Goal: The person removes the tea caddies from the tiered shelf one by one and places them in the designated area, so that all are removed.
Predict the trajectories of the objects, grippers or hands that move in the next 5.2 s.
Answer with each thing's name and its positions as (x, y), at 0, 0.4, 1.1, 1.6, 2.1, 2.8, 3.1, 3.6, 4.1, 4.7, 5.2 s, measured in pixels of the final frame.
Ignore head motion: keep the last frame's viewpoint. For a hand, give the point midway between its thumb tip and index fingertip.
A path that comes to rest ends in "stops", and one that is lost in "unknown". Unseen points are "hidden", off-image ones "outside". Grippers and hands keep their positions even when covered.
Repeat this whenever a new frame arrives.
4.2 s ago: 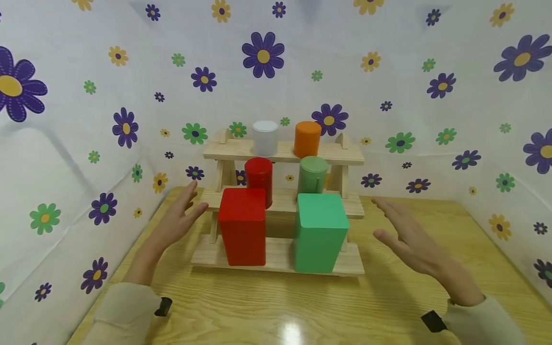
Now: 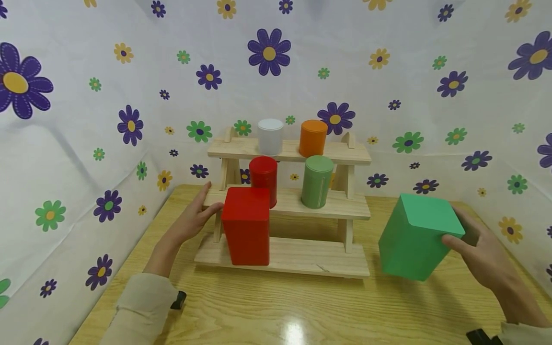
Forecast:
green rectangular tea caddy: (419, 236) (409, 225) (392, 202) (381, 191) (379, 187) (378, 192) stops
right hand: (438, 217) (428, 208) (406, 185) (393, 174) (388, 171) (387, 177) (387, 177) (403, 177) (411, 192) (413, 215) (385, 225)

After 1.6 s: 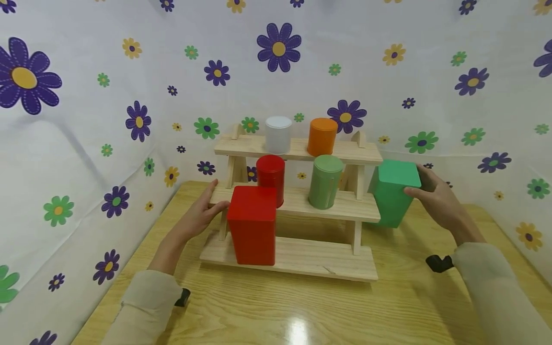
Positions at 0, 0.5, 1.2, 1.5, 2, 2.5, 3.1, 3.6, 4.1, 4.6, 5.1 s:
right hand: (405, 175) (400, 172) (398, 178) (398, 178) (416, 178) (424, 195) (427, 219) (397, 229) (356, 231) (318, 228) (294, 220)

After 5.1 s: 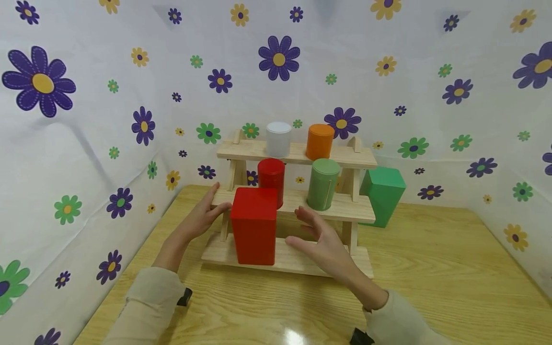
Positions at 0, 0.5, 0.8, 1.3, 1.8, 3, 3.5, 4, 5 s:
red rectangular tea caddy: (255, 226) (255, 226) (255, 225) (251, 230) (250, 230) (314, 237) (344, 236) (373, 239) (447, 251)
right hand: (294, 220) (275, 213) (271, 212) (266, 214) (264, 215) (328, 216) (359, 215) (389, 217) (469, 232)

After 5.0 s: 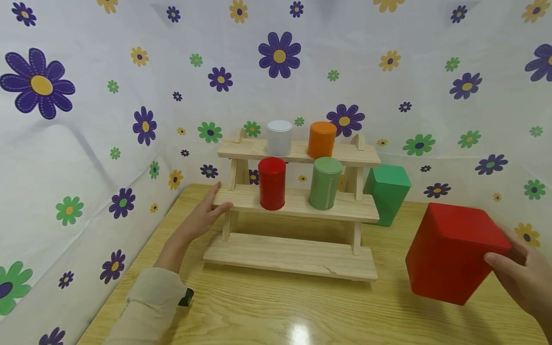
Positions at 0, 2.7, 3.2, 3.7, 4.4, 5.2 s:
red rectangular tea caddy: (454, 252) hidden hidden (421, 198) stops

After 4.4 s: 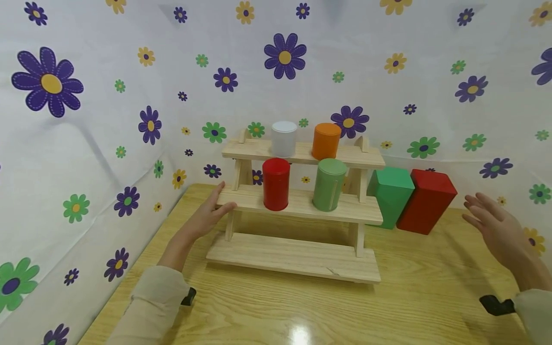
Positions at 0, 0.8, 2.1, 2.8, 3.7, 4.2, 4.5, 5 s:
light green cylindrical tea caddy: (329, 185) (329, 185) (329, 185) (329, 185) (329, 185) (338, 185) (347, 185) (361, 186)
right hand: (467, 199) (466, 203) (382, 187) (337, 178) (325, 178) (335, 178) (345, 177) (361, 177)

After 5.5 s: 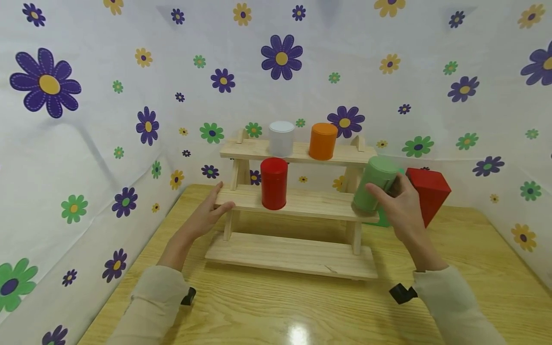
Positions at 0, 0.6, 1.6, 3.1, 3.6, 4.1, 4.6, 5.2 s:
light green cylindrical tea caddy: (375, 186) (404, 186) (417, 190) (399, 217) (393, 227) stops
right hand: (374, 177) (402, 179) (415, 183) (399, 210) (387, 220) (386, 220) (393, 214) (415, 189)

